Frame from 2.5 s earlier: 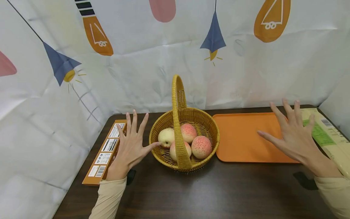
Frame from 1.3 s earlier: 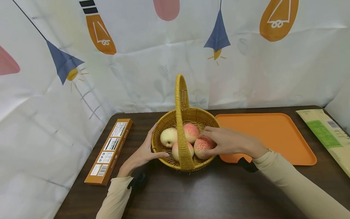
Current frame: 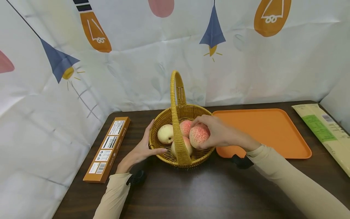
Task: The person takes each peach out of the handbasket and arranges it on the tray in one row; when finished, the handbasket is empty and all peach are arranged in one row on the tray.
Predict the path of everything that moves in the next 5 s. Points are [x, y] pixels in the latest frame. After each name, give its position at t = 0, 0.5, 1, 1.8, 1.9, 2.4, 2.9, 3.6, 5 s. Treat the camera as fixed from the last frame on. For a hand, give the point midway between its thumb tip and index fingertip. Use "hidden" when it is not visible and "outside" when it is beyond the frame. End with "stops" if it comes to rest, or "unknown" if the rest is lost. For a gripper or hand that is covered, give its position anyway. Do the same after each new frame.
pink and cream peach: [200, 136] [230, 112] [227, 118] [229, 127] [229, 127] [225, 125] [223, 124] [227, 125] [227, 126]
right hand: [190, 139] [220, 113] [219, 120] [220, 128] [220, 128] [215, 125] [214, 125] [218, 125] [172, 158]

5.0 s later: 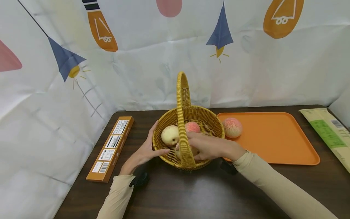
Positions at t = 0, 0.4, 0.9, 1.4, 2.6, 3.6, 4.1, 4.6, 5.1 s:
pink and cream peach: [186, 150] [186, 150] [199, 143] [255, 116] [255, 133] [253, 129] stops
right hand: [176, 159] [173, 161] [191, 149] [245, 123] [246, 136] [245, 130] [227, 124] [183, 132] [182, 138]

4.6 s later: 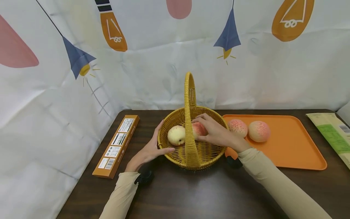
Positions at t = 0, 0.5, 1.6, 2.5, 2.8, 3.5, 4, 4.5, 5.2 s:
pink and cream peach: [199, 131] [197, 137] [267, 112] [286, 132] [283, 132] [278, 132] stops
right hand: [188, 132] [187, 138] [259, 117] [277, 132] [273, 132] [268, 131] [242, 117] [178, 133] [175, 142]

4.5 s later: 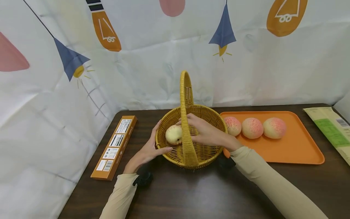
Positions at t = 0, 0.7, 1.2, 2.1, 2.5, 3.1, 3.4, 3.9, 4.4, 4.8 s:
pink and cream peach: [174, 135] [176, 141] [177, 147] [233, 123] [311, 105] [303, 125] [299, 128] [299, 129] stops
right hand: [175, 133] [173, 142] [168, 147] [225, 126] [303, 99] [300, 120] [297, 124] [296, 125] [295, 126] [295, 122]

